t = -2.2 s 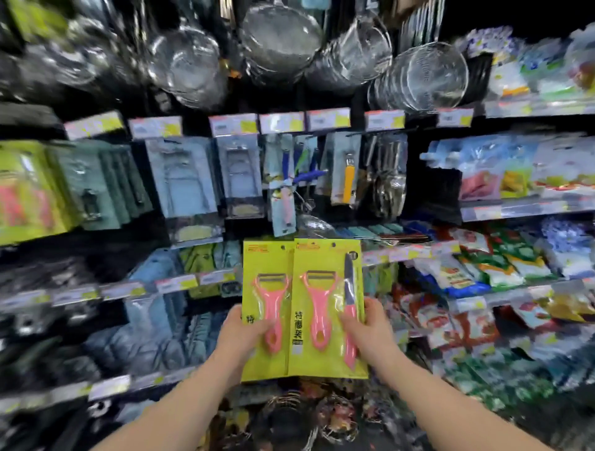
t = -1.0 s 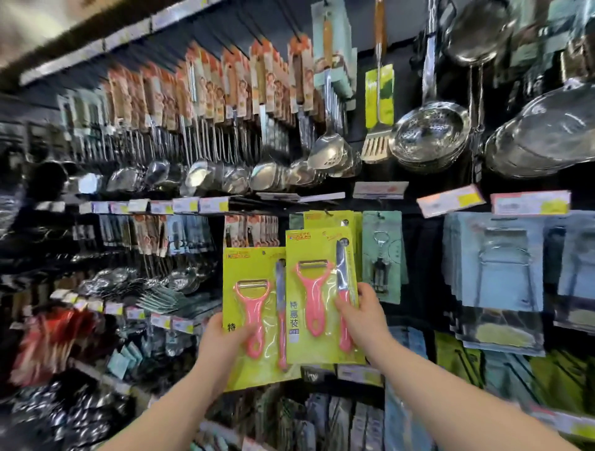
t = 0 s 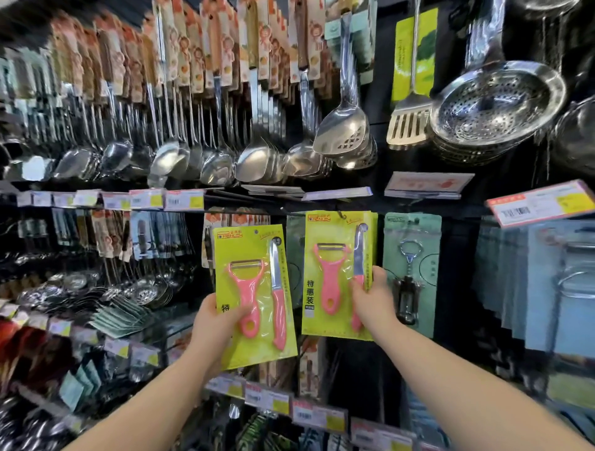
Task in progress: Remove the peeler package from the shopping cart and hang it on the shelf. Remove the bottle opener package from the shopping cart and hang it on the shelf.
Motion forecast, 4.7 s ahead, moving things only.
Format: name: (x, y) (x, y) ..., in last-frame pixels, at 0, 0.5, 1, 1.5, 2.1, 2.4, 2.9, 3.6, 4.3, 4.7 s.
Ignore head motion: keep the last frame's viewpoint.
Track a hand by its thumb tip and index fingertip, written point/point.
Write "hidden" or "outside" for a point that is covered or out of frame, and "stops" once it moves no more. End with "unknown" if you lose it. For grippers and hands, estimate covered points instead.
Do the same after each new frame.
pink peeler and knife pack on green card: (255, 296) (272, 289) (329, 278) (339, 278) (338, 269) (335, 268) (335, 268) hidden hidden hidden
left hand: (254, 302)/(227, 290) (266, 298)/(255, 287) (320, 291)/(308, 277) (331, 286)/(313, 270) (333, 279)/(315, 256) (336, 292)/(324, 245) outside/(502, 392) unknown
right hand: (356, 277)/(371, 266) (347, 277)/(372, 264) (347, 274)/(364, 263) (358, 272)/(374, 264) (358, 265)/(376, 260) (372, 296)/(393, 273) outside unknown

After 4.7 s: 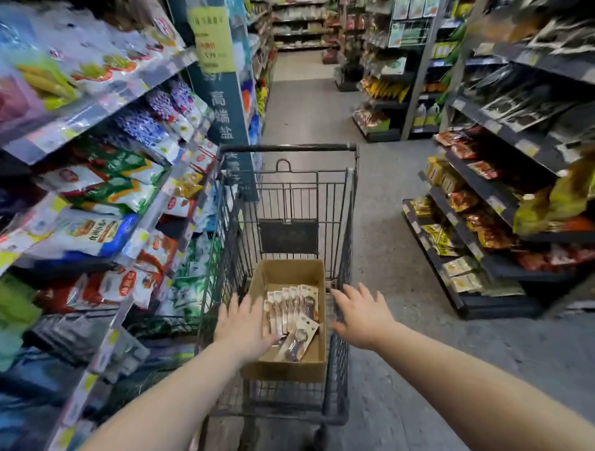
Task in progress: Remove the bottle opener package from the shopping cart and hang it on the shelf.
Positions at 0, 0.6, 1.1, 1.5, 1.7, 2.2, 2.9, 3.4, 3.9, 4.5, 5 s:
blue bottle opener package: (297, 340) (297, 340) (297, 340) (297, 340) (296, 342) (284, 331) (271, 312) (270, 287) (234, 267) outside hidden
blue bottle opener package: (309, 306) (309, 306) (309, 306) (309, 306) (308, 306) (302, 309) (300, 308) (301, 279) (275, 255) (48, 428) hidden
left hand: (280, 329)/(259, 288) (289, 316)/(270, 290) (289, 331)/(280, 323) (291, 343)/(283, 339) (292, 346)/(287, 345) (274, 335)/(279, 336) (268, 319)/(268, 319) (267, 297)/(265, 299) (228, 279)/(227, 283) outside unknown
right hand: (326, 318)/(330, 281) (316, 286)/(319, 265) (300, 296)/(305, 280) (294, 305)/(304, 293) (298, 309)/(312, 299) (294, 305)/(308, 304) (295, 304)/(305, 298) (296, 277)/(303, 268) (265, 253)/(268, 237) (15, 438)/(15, 387) unknown

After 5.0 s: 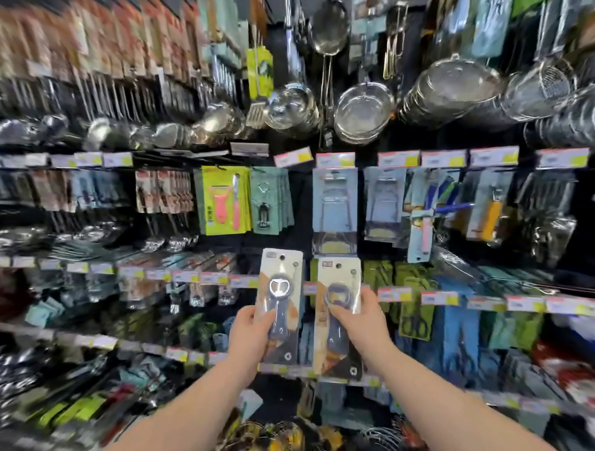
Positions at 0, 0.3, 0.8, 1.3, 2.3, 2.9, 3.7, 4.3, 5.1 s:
blue bottle opener package: (278, 306) (220, 288) (237, 234) (240, 214) (245, 209) (250, 210) (253, 212) (259, 205) (283, 192)
blue bottle opener package: (338, 317) (276, 290) (282, 225) (276, 206) (282, 192) (281, 195) (288, 198) (284, 188) hidden
left hand: (274, 310)/(274, 318) (219, 289)/(218, 290) (234, 239)/(232, 239) (239, 219)/(236, 219) (246, 215)/(246, 214) (251, 215)/(250, 216) (254, 216)/(252, 216) (260, 211)/(258, 211) (285, 196)/(283, 200)
right hand: (330, 305)/(344, 289) (271, 279)/(283, 267) (277, 218)/(288, 210) (274, 202)/(283, 194) (284, 187)/(293, 184) (281, 190)/(291, 178) (288, 188)/(296, 183) (285, 189)/(292, 186) (293, 179)/(291, 180)

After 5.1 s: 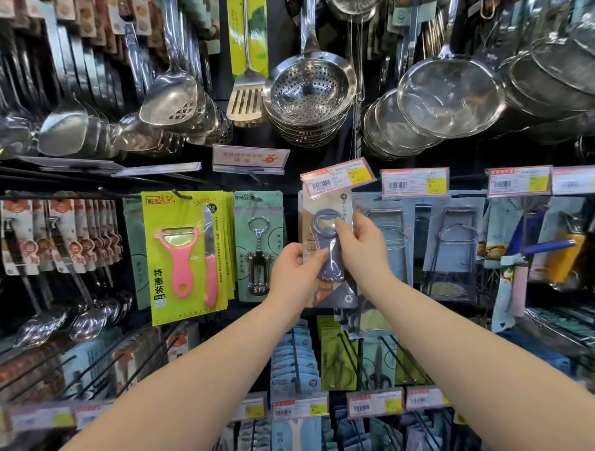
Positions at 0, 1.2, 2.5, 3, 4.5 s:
left hand: (325, 249)/(319, 257) (318, 251)/(313, 247) outside unknown
right hand: (337, 218)/(332, 219) (326, 223)/(325, 222) unknown

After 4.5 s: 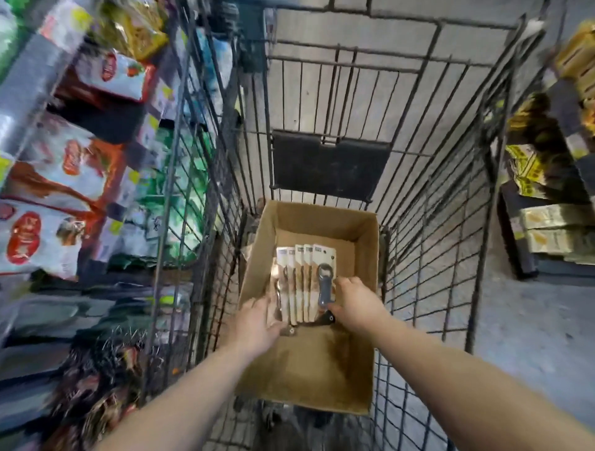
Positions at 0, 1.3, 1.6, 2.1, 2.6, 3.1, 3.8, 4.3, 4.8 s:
blue bottle opener package: (324, 285) (324, 287) (335, 276) (354, 254) hidden hidden hidden hidden hidden
blue bottle opener package: (277, 295) (281, 296) (270, 284) (233, 253) hidden hidden hidden hidden hidden
left hand: (286, 318)/(267, 294) (269, 293)/(274, 293) (253, 283)/(261, 289) (211, 255)/(219, 261) unknown
right hand: (327, 303)/(333, 279) (323, 283)/(328, 275) (332, 270)/(340, 262) (350, 243)/(359, 229) unknown

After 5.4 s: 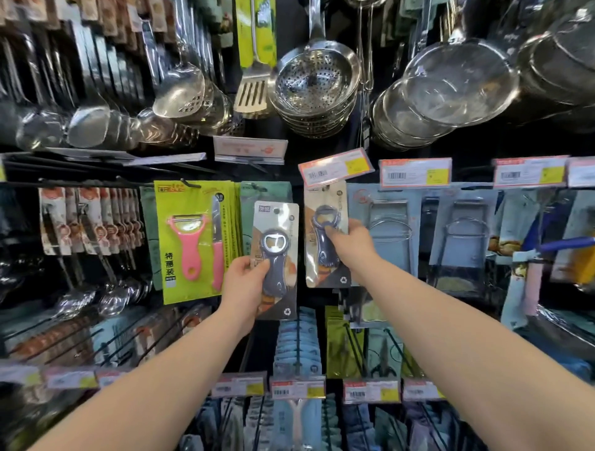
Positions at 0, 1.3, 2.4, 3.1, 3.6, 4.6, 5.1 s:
blue bottle opener package: (274, 260) (325, 239) (314, 224) hidden hidden hidden hidden
left hand: (266, 259)/(265, 264) (317, 236)/(315, 243) (329, 270)/(309, 235) outside unknown
right hand: (325, 223)/(330, 222) (335, 230)/(341, 246) (356, 263)/(371, 241) outside unknown

